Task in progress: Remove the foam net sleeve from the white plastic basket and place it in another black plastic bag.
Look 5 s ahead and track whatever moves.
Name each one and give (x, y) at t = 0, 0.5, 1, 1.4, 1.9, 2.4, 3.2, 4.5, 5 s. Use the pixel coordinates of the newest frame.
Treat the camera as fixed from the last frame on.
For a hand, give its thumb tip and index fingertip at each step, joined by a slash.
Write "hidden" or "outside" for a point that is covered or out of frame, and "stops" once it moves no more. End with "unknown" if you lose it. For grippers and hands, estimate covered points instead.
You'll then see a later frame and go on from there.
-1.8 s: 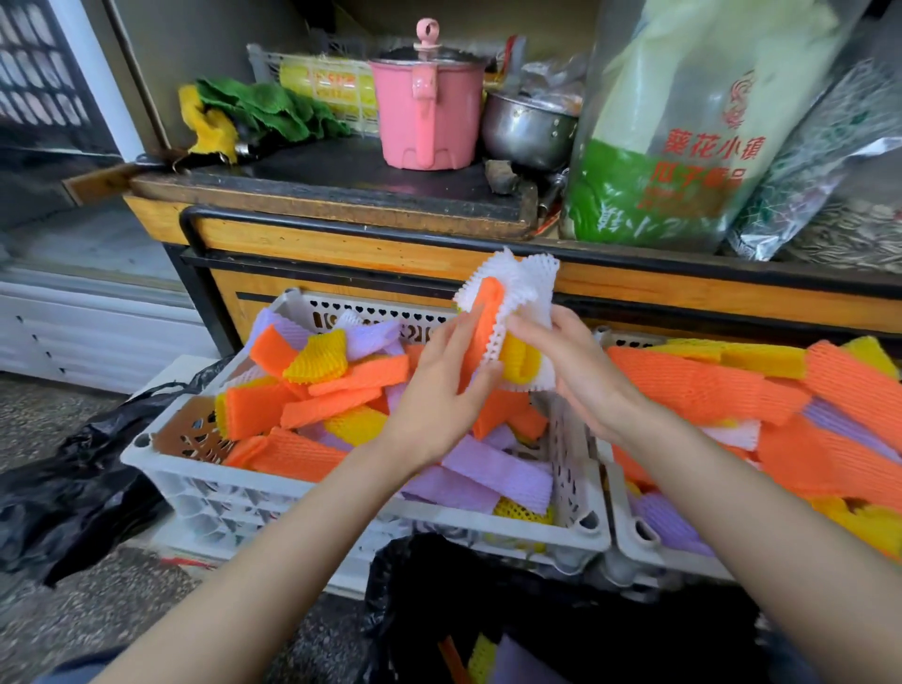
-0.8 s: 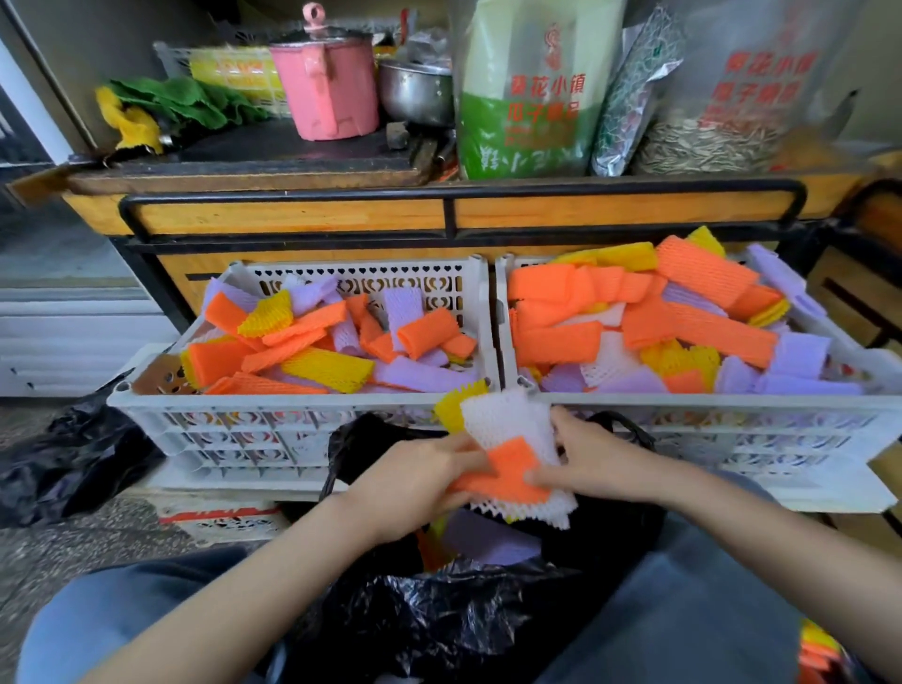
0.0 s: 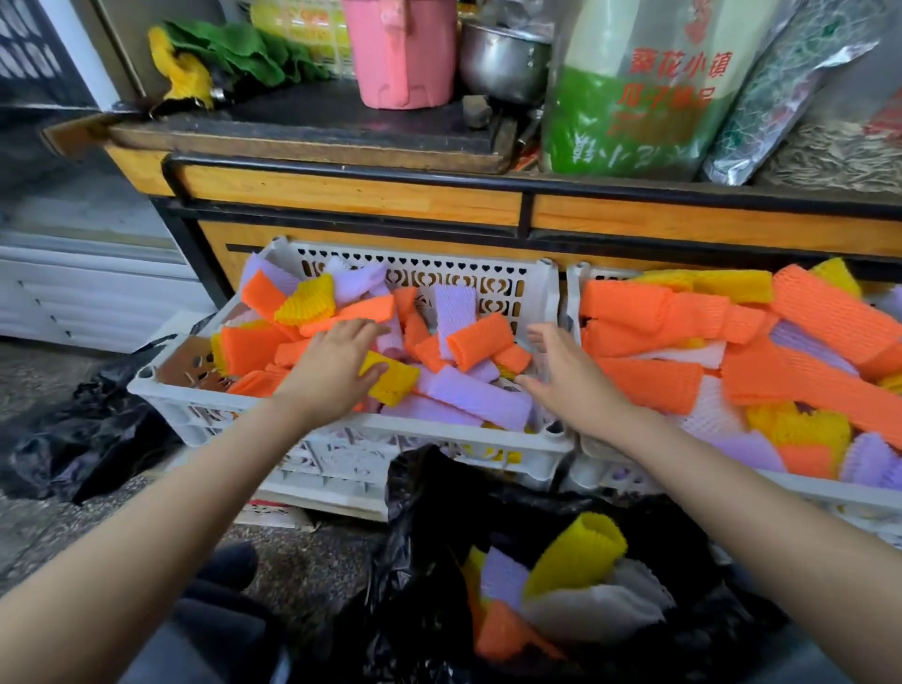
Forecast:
black plastic bag: (543, 585) (543, 585) (543, 585) (543, 585) (543, 585) (543, 585) (543, 585) (543, 585) (499, 589)
bunch of orange, purple and yellow foam net sleeves: (352, 313) (363, 315) (375, 276) (381, 302) (363, 314) (381, 306) (383, 313) (579, 319) (553, 519)
left hand: (383, 359)/(380, 324) (370, 341)/(362, 298) (377, 280)/(364, 288) (388, 312)/(369, 297) (368, 321)/(348, 307) (364, 308)/(363, 302) (388, 326)/(361, 305) (543, 375)/(554, 303) (432, 531)/(421, 506)
right hand: (510, 375)/(519, 325) (448, 357)/(480, 321) (450, 288)/(459, 285) (409, 350)/(404, 320) (480, 390)/(495, 386) (402, 296)/(406, 303) (468, 381)/(477, 373) (538, 376)/(619, 268) (552, 571)/(549, 464)

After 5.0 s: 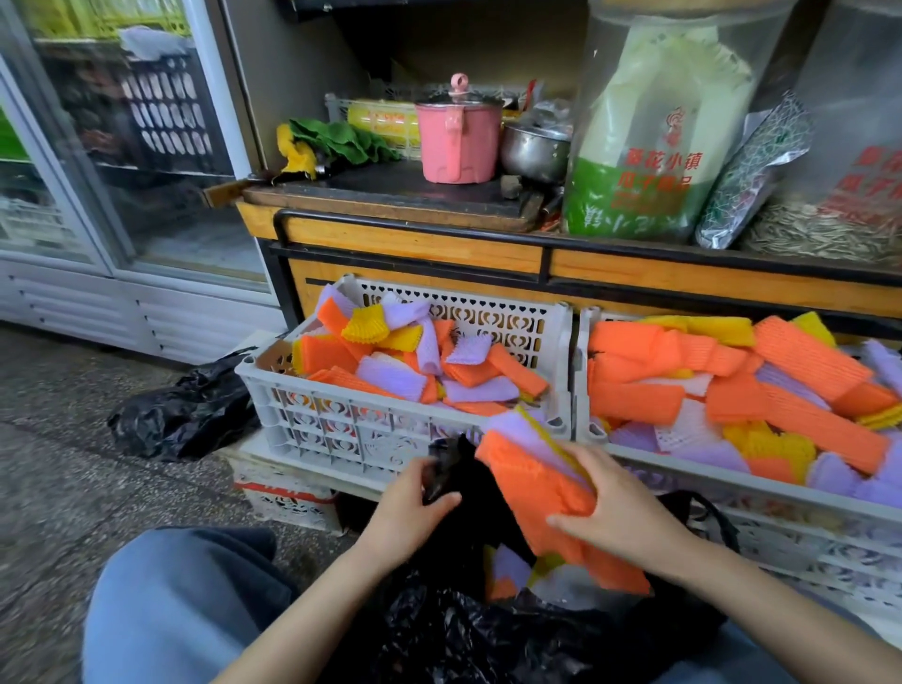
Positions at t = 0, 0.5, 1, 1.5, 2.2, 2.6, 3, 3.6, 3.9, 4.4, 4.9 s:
black plastic bag: (507, 599) (507, 615) (504, 613) (485, 540) stops
bunch of orange, purple and yellow foam net sleeves: (550, 494) (481, 528) (498, 545) stops
bunch of purple and orange foam net sleeves: hidden (427, 344) (427, 344) (427, 344) (428, 346) (451, 336) (408, 325) (403, 335) (402, 339) (408, 342) (531, 305)
left hand: (452, 488)/(445, 470) (405, 442)/(400, 462) (389, 420)/(385, 436) (426, 356)/(413, 341) (421, 353)/(411, 344) (442, 350)/(446, 345) (422, 330)/(415, 329) (405, 343)/(387, 338) (403, 341)/(384, 339) (409, 341)/(388, 338) (532, 334)/(514, 300)
right hand: (542, 520)/(546, 441) (497, 547)/(499, 479) (482, 456)/(472, 446) (467, 368)/(481, 339) (472, 353)/(474, 349) (475, 331)/(474, 320) (433, 357)/(423, 340) (477, 420)/(472, 380) (479, 377)/(480, 377) (464, 327)/(473, 316) (533, 319)/(552, 289)

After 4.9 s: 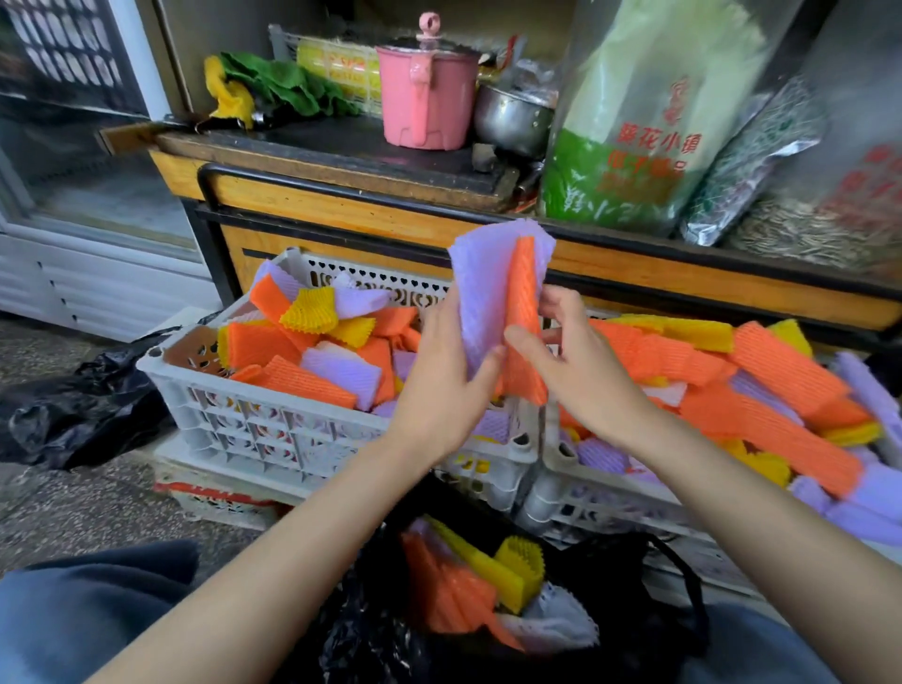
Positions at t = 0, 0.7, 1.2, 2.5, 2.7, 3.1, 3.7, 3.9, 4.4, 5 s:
black plastic bag: (500, 606) (461, 637) (447, 646) (449, 593) stops
bunch of purple and orange foam net sleeves: (500, 303) (496, 481) (455, 519) (435, 579) stops
stack of alternating purple and orange foam net sleeves: (341, 372) (341, 372) (341, 372) (341, 372) (341, 372) (346, 375) (372, 331) (376, 317) (344, 312) (372, 326)
left hand: (501, 345)/(482, 299) (418, 505)/(401, 441) (336, 473)/(328, 489) (365, 357)/(367, 338) (363, 374)/(370, 346) (352, 374)/(352, 357) (367, 292)/(382, 312) (396, 322)/(375, 319) (356, 324)/(335, 311) (373, 315)/(365, 325)
right hand: (503, 326)/(527, 289) (498, 501)/(525, 442) (466, 532)/(478, 471) (440, 357)/(449, 338) (426, 365)/(438, 341) (426, 343)/(431, 344) (412, 353)/(413, 342) (405, 371)/(395, 349) (423, 439)/(431, 414) (406, 329)/(402, 320)

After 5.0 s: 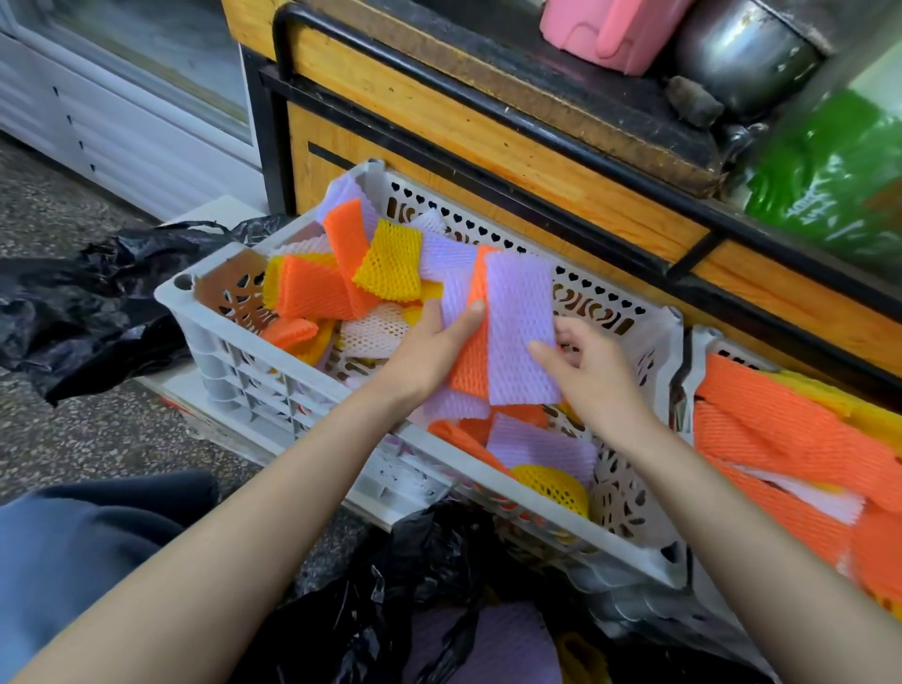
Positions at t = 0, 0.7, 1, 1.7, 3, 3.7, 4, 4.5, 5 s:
black plastic bag: (451, 606) (451, 606) (451, 606) (451, 606) (451, 626) (445, 578) stops
stack of alternating purple and orange foam net sleeves: (496, 327) (473, 313) (468, 295) (837, 379) (432, 626) (454, 591) stops
bunch of yellow, orange and purple foam net sleeves: (390, 261) (390, 261) (390, 261) (390, 261) (390, 261) (390, 261) (390, 261) (405, 248) (429, 281)
left hand: (490, 302)/(463, 304) (485, 317)/(442, 292) (480, 307)/(434, 277) (810, 393)/(761, 390) (376, 559)/(371, 590) (396, 348)/(404, 331) (396, 291)/(398, 249) (399, 267)/(396, 245) (419, 264)/(415, 284)
right hand: (532, 336)/(527, 319) (489, 460)/(501, 459) (601, 364)/(610, 362) (739, 534)/(844, 377) (456, 673)/(456, 579) (513, 381)/(515, 351) (453, 368)/(482, 337) (465, 364)/(473, 341) (551, 324)/(570, 301)

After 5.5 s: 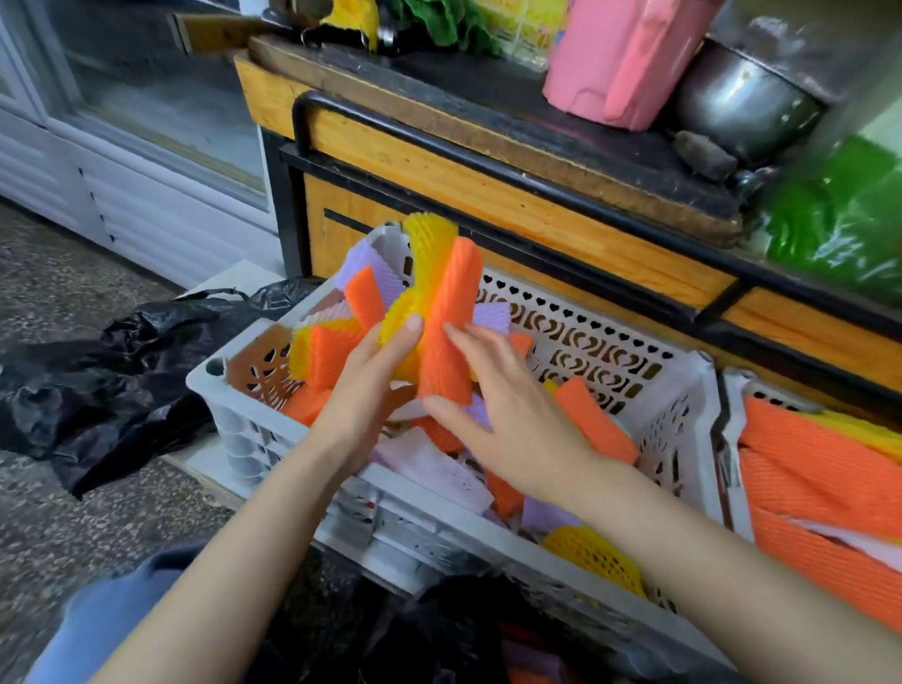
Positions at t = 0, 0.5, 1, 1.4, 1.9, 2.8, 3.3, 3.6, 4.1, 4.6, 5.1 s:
black plastic bag: (472, 635) (472, 635) (472, 635) (472, 635) (472, 635) outside outside outside (468, 650) stops
bunch of yellow, orange and purple foam net sleeves: (434, 310) (374, 285) (389, 302) (401, 306) (599, 340) outside (504, 682) outside outside stops
stack of orange, yellow and purple foam net sleeves: hidden hidden hidden hidden hidden (503, 381) (503, 381) (503, 381) (503, 381) (500, 356) (494, 371)
left hand: (435, 322)/(437, 318) (369, 304)/(341, 283) (388, 317)/(358, 297) (405, 331)/(370, 303) (599, 434)/(574, 340) (413, 660)/outside outside outside (466, 565)/(463, 561) (501, 392)/(506, 352) (503, 369)/(506, 354)
right hand: (421, 393)/(435, 314) (474, 338)/(498, 299) (440, 368)/(467, 368) (512, 361)/(525, 341) (612, 414)/(605, 329) outside outside/(541, 622) outside (634, 619)/(592, 570) (570, 439)/(590, 403) (582, 433)/(590, 410)

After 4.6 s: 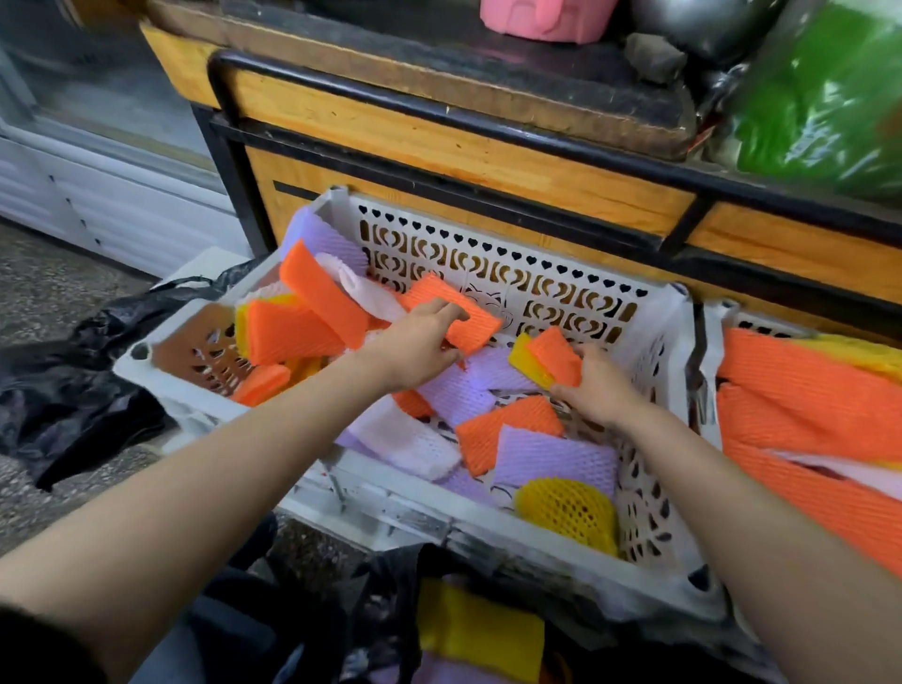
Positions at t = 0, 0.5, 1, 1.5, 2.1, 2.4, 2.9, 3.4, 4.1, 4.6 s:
black plastic bag: (465, 628) (465, 628) (465, 628) (465, 628) (465, 628) (465, 628) (465, 628) (465, 628) outside outside
stack of orange, yellow and purple foam net sleeves: (458, 313) (462, 331) (456, 298) (423, 294) (416, 312) (419, 313) (448, 323) (609, 375) outside outside
left hand: (461, 350)/(465, 308) (470, 327)/(475, 311) (460, 274)/(453, 296) (433, 319)/(403, 289) (421, 338)/(395, 325) (423, 344)/(395, 330) (442, 366)/(418, 337) (683, 465)/(608, 366) outside/(774, 657) outside
right hand: (545, 392)/(567, 353) (562, 385)/(571, 361) (547, 322)/(549, 316) (500, 353)/(484, 329) (513, 413)/(512, 395) (501, 442)/(505, 417) (532, 365)/(562, 343) (633, 433)/(660, 352) outside outside

